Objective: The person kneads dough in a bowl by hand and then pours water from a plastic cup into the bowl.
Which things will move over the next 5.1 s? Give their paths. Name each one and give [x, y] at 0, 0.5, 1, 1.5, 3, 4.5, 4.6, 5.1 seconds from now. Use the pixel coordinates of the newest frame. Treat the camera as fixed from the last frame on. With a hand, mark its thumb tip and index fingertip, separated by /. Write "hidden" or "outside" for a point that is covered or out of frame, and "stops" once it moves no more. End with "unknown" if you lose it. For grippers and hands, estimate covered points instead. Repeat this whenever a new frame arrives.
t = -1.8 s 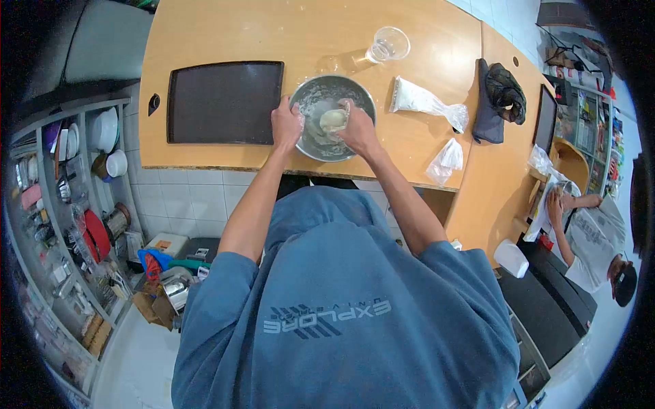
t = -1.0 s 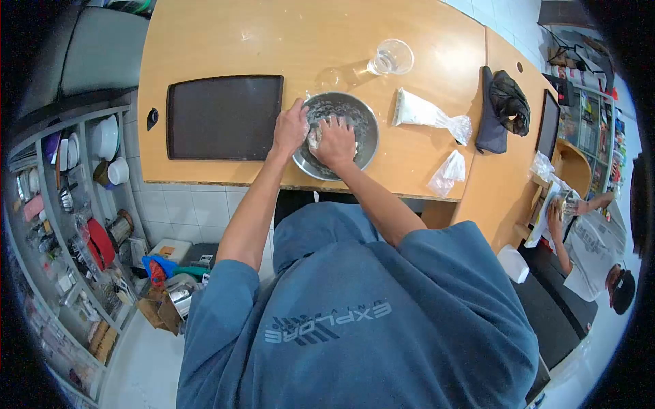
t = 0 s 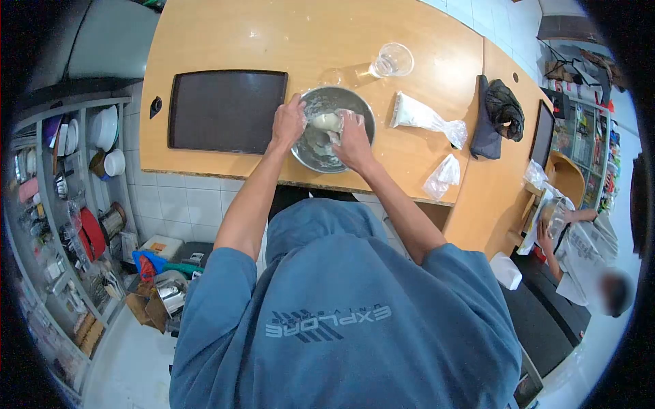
pale dough ball: [327, 123] [325, 146] [321, 139] [321, 136] [322, 133] [327, 149] [327, 147] [324, 136]
right hand: [328, 140]/[338, 112] [316, 142]/[323, 139] [314, 135]/[320, 127] [316, 123]/[323, 117] [317, 123]/[325, 109] [316, 141]/[321, 143] [314, 135]/[321, 138] [310, 118]/[317, 112]

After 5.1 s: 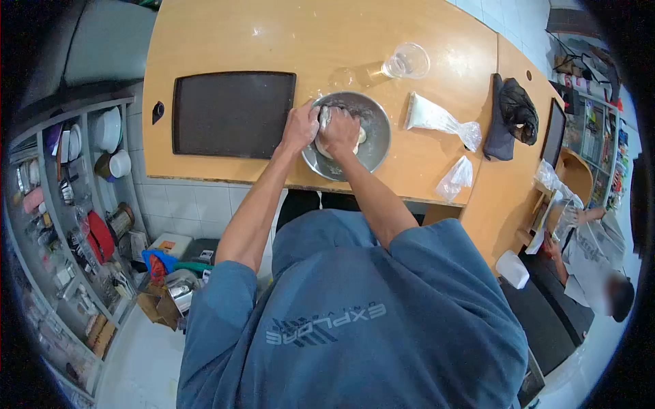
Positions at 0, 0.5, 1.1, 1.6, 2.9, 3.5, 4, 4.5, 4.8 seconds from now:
pale dough ball: [336, 139] [337, 145] [334, 137] [334, 152] [340, 140] [345, 160] [332, 151] stops
left hand: [317, 107]/[317, 105] [315, 109]/[316, 101] [315, 110]/[315, 105] [316, 113]/[314, 110] [311, 112]/[308, 106] [316, 116]/[314, 109] [317, 116]/[313, 116] [316, 119]/[312, 113] [314, 121]/[312, 110]
right hand: [321, 121]/[328, 115] [341, 147]/[342, 123] [331, 134]/[335, 123] [331, 136]/[339, 145] [342, 149]/[350, 120] [336, 151]/[344, 144] [324, 145]/[329, 140] [324, 120]/[331, 116] [329, 144]/[337, 124]

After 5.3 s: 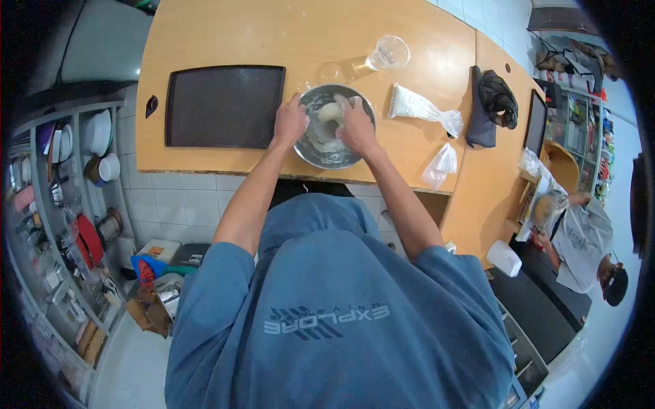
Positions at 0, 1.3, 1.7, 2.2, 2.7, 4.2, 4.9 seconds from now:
pale dough ball: [331, 113] [324, 125] [321, 132] [321, 138] [322, 146] [336, 119] [325, 136]
right hand: [338, 128]/[342, 103] [313, 115]/[324, 108] [317, 130]/[325, 114] [320, 150]/[329, 119] [322, 134]/[331, 125] [343, 127]/[342, 103] [319, 128]/[327, 127]

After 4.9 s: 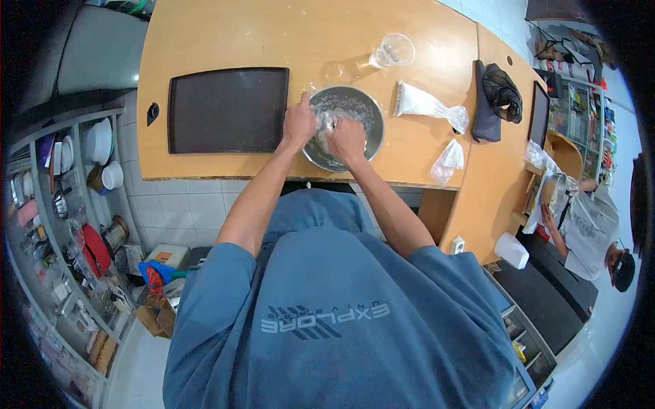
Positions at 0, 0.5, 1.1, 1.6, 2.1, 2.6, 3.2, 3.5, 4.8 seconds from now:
right hand: [326, 129]/[335, 128] [321, 134]/[329, 131] [324, 117]/[331, 115] [346, 133]/[348, 103] [325, 144]/[331, 128] [321, 137]/[331, 128] [323, 117]/[331, 109] [336, 115]/[342, 117] [323, 111]/[329, 108]

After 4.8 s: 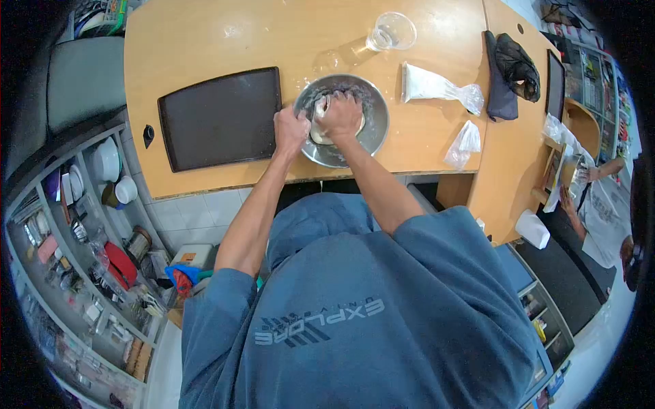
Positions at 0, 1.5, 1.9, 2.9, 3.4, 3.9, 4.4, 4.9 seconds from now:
pale dough ball: [332, 126] [333, 134] [331, 131] [334, 134] [329, 128] [335, 139] [336, 138] [335, 125]
right hand: [321, 108]/[329, 104] [334, 138]/[339, 108] [331, 128]/[333, 104] [321, 122]/[333, 109] [321, 111]/[329, 98] [334, 127]/[342, 119] [332, 129]/[342, 121] [321, 119]/[331, 102]

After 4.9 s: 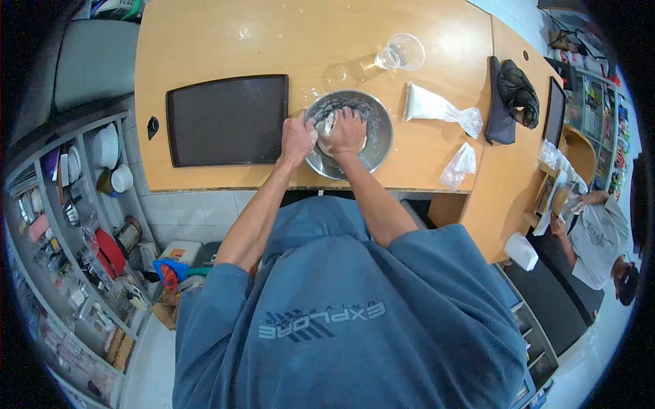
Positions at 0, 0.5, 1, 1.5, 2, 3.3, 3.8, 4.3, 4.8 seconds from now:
pale dough ball: [338, 137] [332, 141] [339, 139] [332, 160] [335, 144] [340, 131] [338, 157] [340, 137] [335, 141]
right hand: [325, 130]/[336, 115] [333, 143]/[337, 117] [341, 121]/[350, 111] [326, 149]/[332, 147] [330, 125]/[337, 120] [337, 130]/[348, 115] [325, 146]/[333, 141] [322, 120]/[333, 111] [340, 133]/[340, 116]

